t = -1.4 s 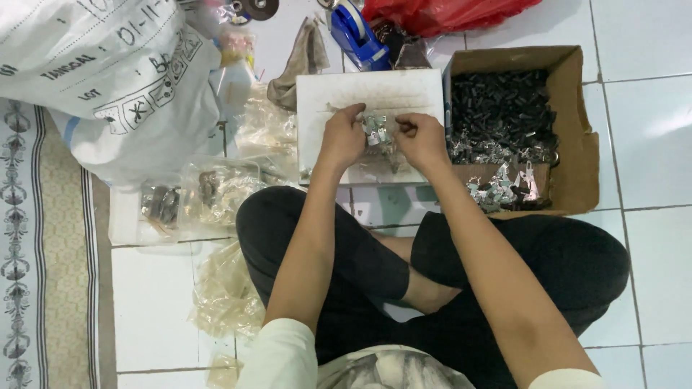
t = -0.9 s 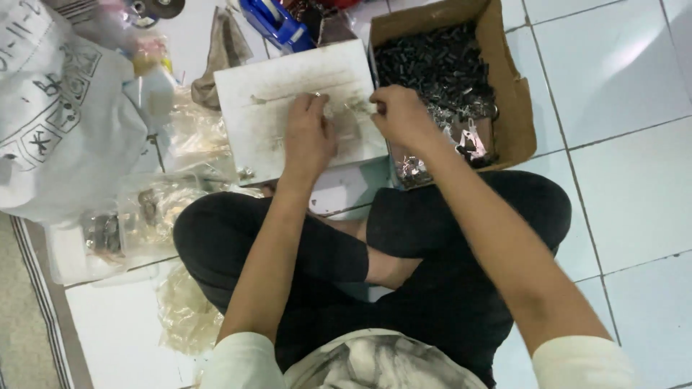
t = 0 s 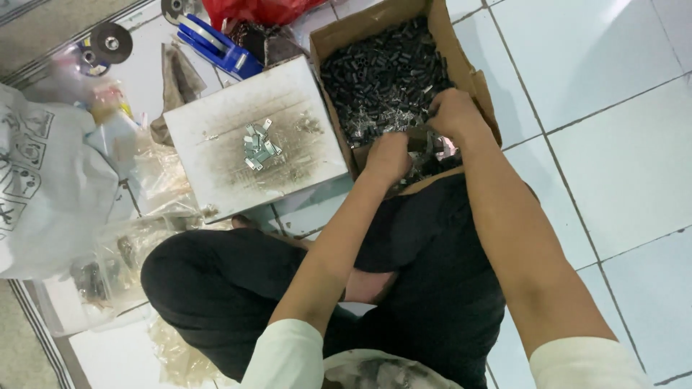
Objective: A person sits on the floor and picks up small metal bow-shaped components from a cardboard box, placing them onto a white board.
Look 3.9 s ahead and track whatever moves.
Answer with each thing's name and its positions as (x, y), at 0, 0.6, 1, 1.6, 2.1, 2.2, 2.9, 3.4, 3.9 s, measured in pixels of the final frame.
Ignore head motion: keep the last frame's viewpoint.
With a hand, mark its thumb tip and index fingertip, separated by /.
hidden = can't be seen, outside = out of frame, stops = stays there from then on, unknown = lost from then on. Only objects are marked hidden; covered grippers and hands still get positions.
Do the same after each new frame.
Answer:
left hand: (403, 153)/(403, 154) (388, 161)/(387, 164) (390, 161)/(389, 167) (383, 136)/(385, 133) (398, 130)/(404, 132) (401, 129)/(406, 131) (401, 111)/(410, 124) (406, 141)/(407, 141) (394, 156)/(401, 144)
right hand: (430, 120)/(428, 113) (418, 151)/(422, 141) (414, 134)/(413, 129) (410, 136)/(406, 127) (411, 124)/(407, 118) (415, 121)/(411, 115) (403, 132)/(399, 121) (426, 138)/(421, 128) (437, 139)/(435, 144)

